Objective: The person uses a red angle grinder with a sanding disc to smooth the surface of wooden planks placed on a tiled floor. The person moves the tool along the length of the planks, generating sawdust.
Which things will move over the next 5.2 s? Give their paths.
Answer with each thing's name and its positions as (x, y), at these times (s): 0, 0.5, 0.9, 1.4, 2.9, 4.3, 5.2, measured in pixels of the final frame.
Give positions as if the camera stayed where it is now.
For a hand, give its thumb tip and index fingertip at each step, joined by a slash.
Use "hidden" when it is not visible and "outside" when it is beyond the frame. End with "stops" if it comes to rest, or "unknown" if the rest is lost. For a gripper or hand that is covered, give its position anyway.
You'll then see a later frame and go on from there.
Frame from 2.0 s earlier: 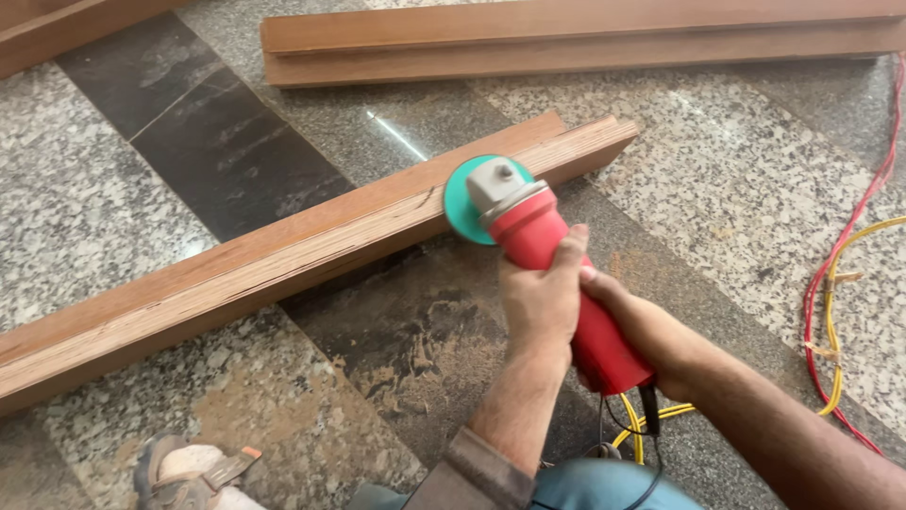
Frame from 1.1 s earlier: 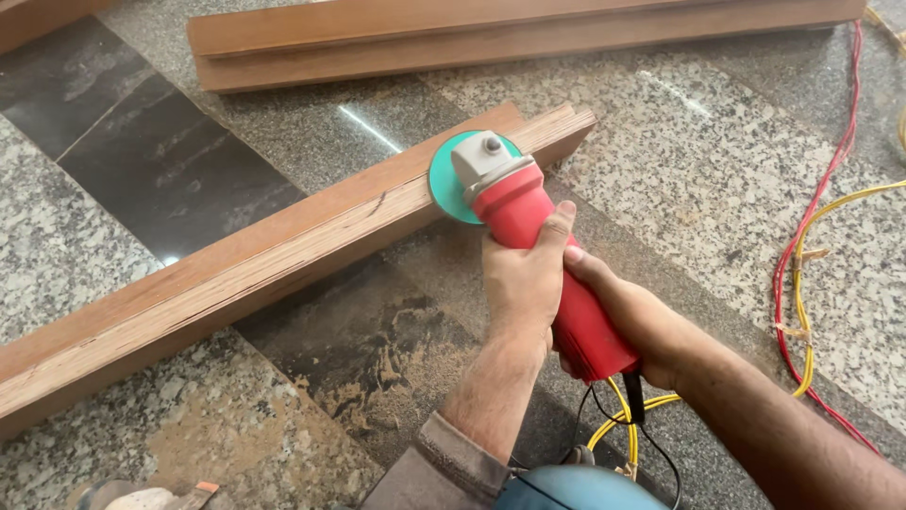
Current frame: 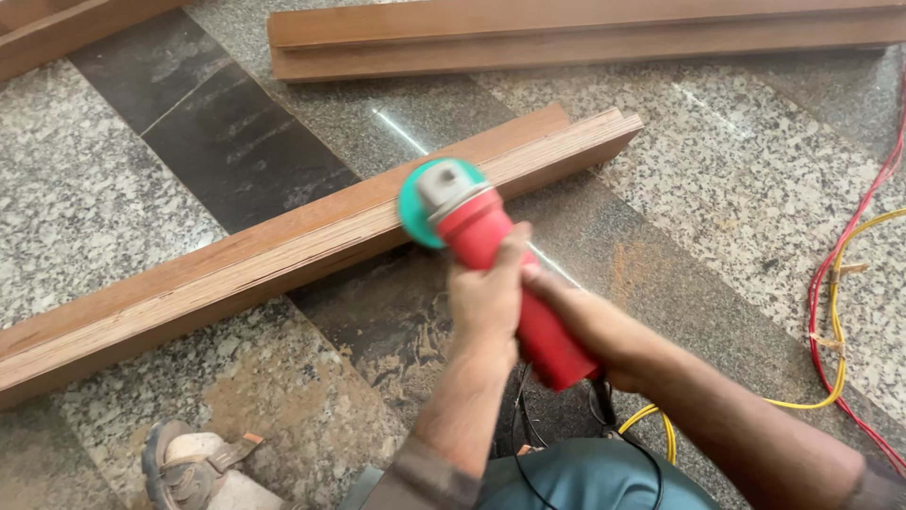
red angle grinder with green disc: (495, 262) (505, 261) (680, 210) (390, 295) outside outside outside
stepped wooden plank with plywood edge: (290, 264) (290, 264) (290, 264) (290, 264) (290, 264) (301, 316) (315, 334)
left hand: (520, 234)/(502, 235) (534, 236)/(516, 239) (736, 182)/(667, 193) (405, 258)/(392, 262) outside outside outside
right hand: (533, 269)/(516, 314) (547, 274)/(526, 316) (722, 213)/(667, 245) (413, 291)/(408, 356) outside/(43, 465) (337, 337)/(329, 292) (334, 320)/(336, 304)

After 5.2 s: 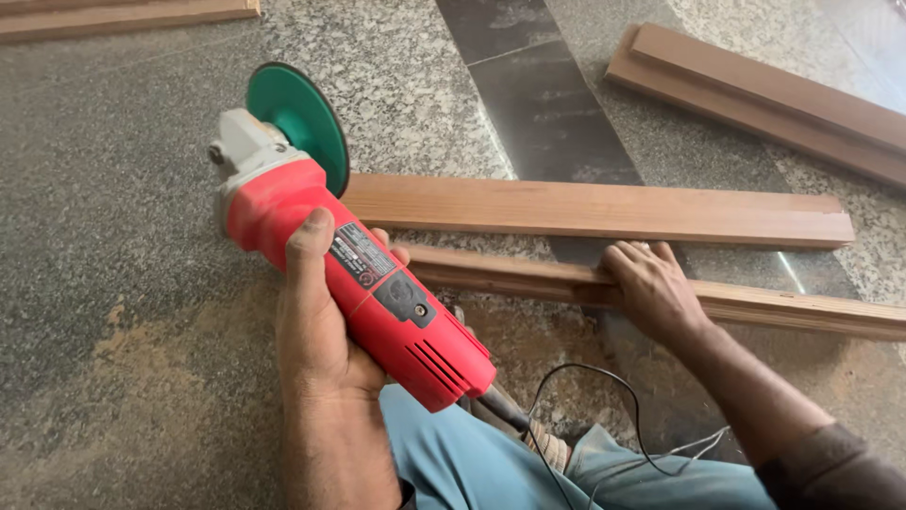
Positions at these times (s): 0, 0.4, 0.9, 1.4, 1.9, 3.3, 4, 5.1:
red angle grinder with green disc: (340, 258) (328, 241) (320, 231) (328, 234) (269, 203) (298, 290) (332, 287) (299, 287)
stepped wooden plank with plywood edge: (602, 288) (601, 221) (574, 192) (576, 188) (505, 201) (505, 201) (505, 201) (500, 207)
left hand: (307, 218)/(348, 225) (295, 210)/(329, 210) (287, 202)/(327, 208) (293, 207)/(338, 216) (281, 202)/(281, 200) (328, 276)/(312, 278) (362, 282)/(342, 291) (329, 284)/(299, 274)
right hand: (599, 286)/(608, 273) (609, 213)/(612, 205) (568, 190)/(588, 174) (569, 189)/(588, 170) (376, 386)/(352, 300) (278, 386)/(287, 379) (303, 373)/(303, 370) (515, 188)/(516, 185)

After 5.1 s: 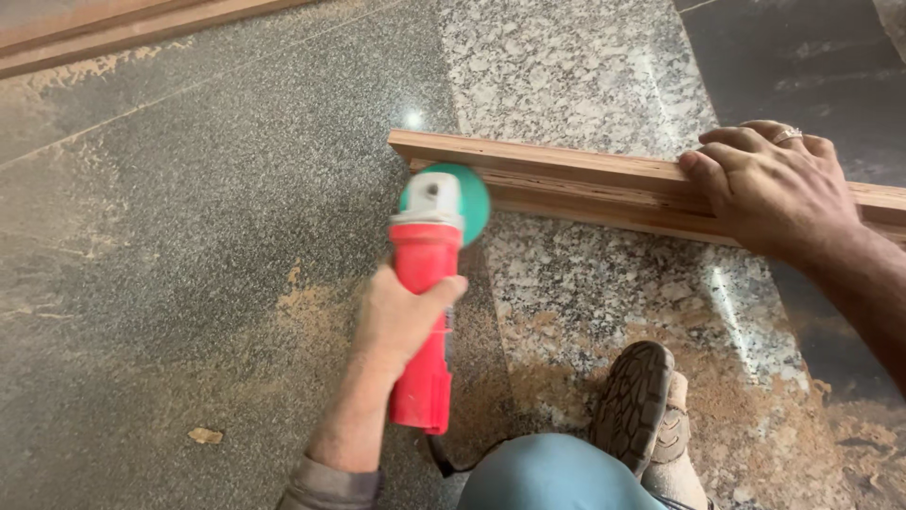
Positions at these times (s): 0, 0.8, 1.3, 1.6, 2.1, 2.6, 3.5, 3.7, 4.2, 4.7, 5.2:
red angle grinder with green disc: (426, 286) (451, 288) (346, 347) (330, 361) (348, 361) (353, 376) (384, 362) (404, 342) (404, 330) (378, 306) (443, 331)
stepped wooden plank with plywood edge: (672, 194) (655, 193) (672, 272) (682, 284) (690, 267) (639, 286) (658, 241) (651, 247) (640, 253) (634, 222) (638, 229)
left hand: (456, 287)/(427, 270) (474, 296)/(447, 274) (364, 339)/(354, 327) (345, 357)/(341, 345) (368, 361)/(357, 350) (373, 368)/(362, 359) (412, 365)/(394, 352) (428, 340)/(407, 322) (435, 324)/(412, 313) (411, 299)/(391, 289) (471, 338)/(441, 314)
right hand: (698, 168)/(698, 159) (680, 177)/(698, 156) (692, 284)/(710, 264) (677, 300)/(695, 256) (608, 300)/(599, 239) (534, 285)/(484, 260) (746, 282)/(747, 217) (744, 276)/(761, 215) (738, 242)/(751, 215) (727, 214)/(738, 185) (718, 220)/(729, 191)

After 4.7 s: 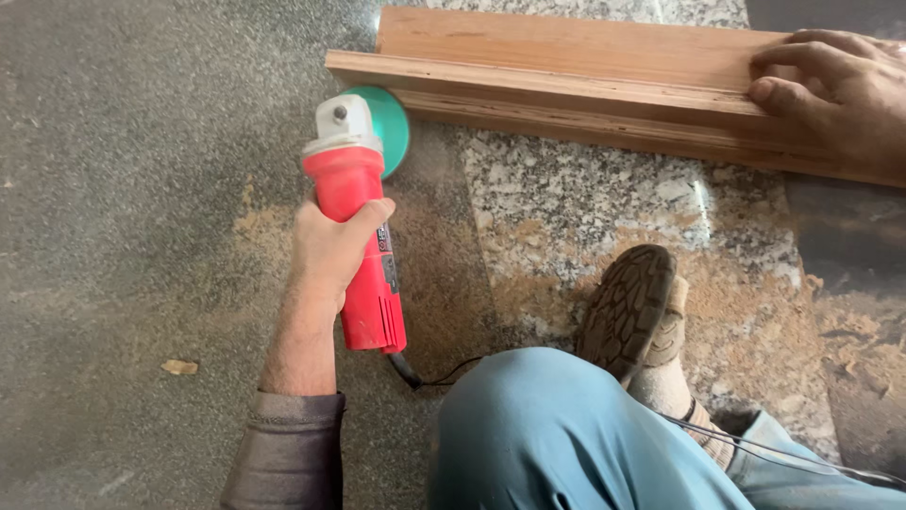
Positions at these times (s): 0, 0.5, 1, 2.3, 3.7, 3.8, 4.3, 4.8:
red angle grinder with green disc: (354, 213) (426, 237) (386, 245) (423, 244) (512, 260) (500, 259) (344, 238) (320, 295)
stepped wooden plank with plywood edge: (644, 113) (648, 114) (626, 135) (640, 144) (674, 163) (672, 164) (651, 173) (763, 162)
left hand: (389, 203)/(368, 196) (456, 243)/(425, 221) (417, 249)/(391, 236) (457, 245)/(423, 214) (540, 274)/(503, 235) (533, 272)/(498, 236) (372, 224)/(362, 227) (335, 279)/(327, 271)
right hand: (754, 93)/(769, 63) (742, 100)/(758, 69) (497, 38)/(490, 32) (558, 12)/(529, 12) (858, 110)/(850, 81) (847, 115)/(842, 85) (839, 137)/(839, 113) (452, 202)/(451, 193)

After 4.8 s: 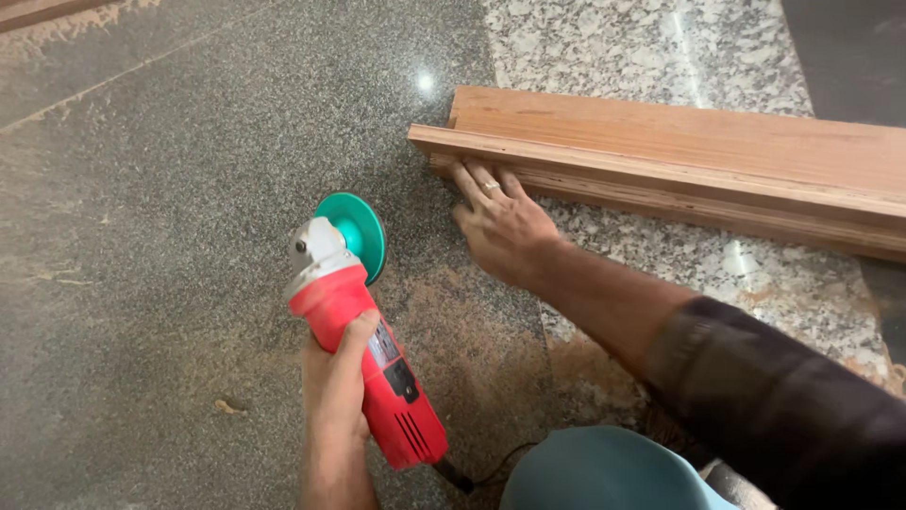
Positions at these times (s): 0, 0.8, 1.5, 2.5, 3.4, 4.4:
red angle grinder with green disc: (354, 329) (379, 326) hidden (681, 354) (717, 323) (713, 306)
left hand: (369, 313)/(358, 305) (396, 318)/(382, 306) unknown
right hand: (478, 232)/(475, 222) (543, 256)/(532, 211) outside (735, 373)/(660, 418) (751, 348)/(667, 364) (756, 335)/(678, 337)

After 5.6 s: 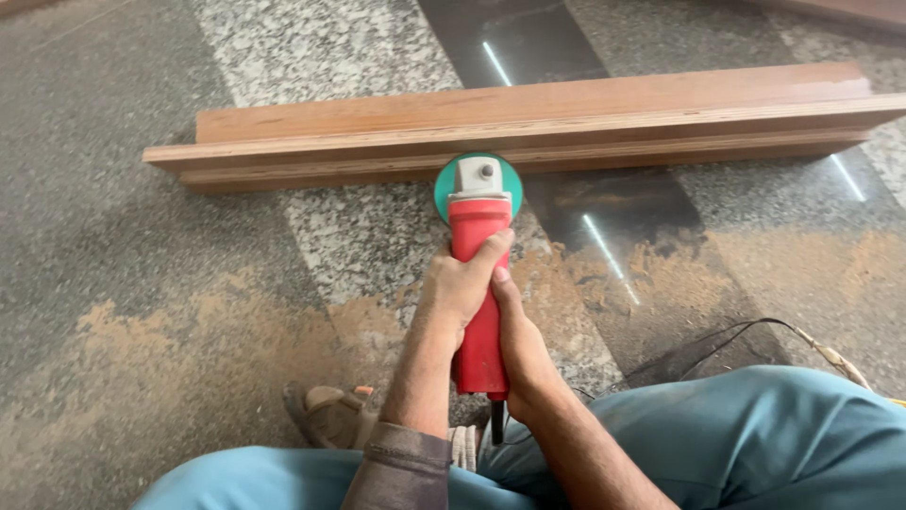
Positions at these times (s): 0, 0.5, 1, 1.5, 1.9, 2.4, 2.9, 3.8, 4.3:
red angle grinder with green disc: (481, 266) (481, 263) (592, 248) (481, 254) (596, 256) (374, 263) (353, 276) (370, 283) (447, 267)
stepped wooden plank with plywood edge: (531, 144) (531, 144) (531, 144) (531, 144) (531, 144) (531, 144) (531, 144) (413, 153) (406, 149)
left hand: (504, 236)/(491, 245) (503, 233)/(486, 238) (630, 226)/(591, 228) (503, 224)/(492, 237) (636, 238)/(603, 241) (401, 258)/(398, 250) (356, 253)/(375, 259) (375, 251)/(379, 254) (469, 240)/(459, 243)
right hand: (508, 274)/(466, 291) (506, 266)/(463, 303) (625, 260)/(569, 268) (507, 259)/(460, 289) (633, 267)/(577, 277) (516, 206)/(531, 158) (554, 159)/(573, 97) (507, 208)/(517, 152) (474, 287)/(441, 325)

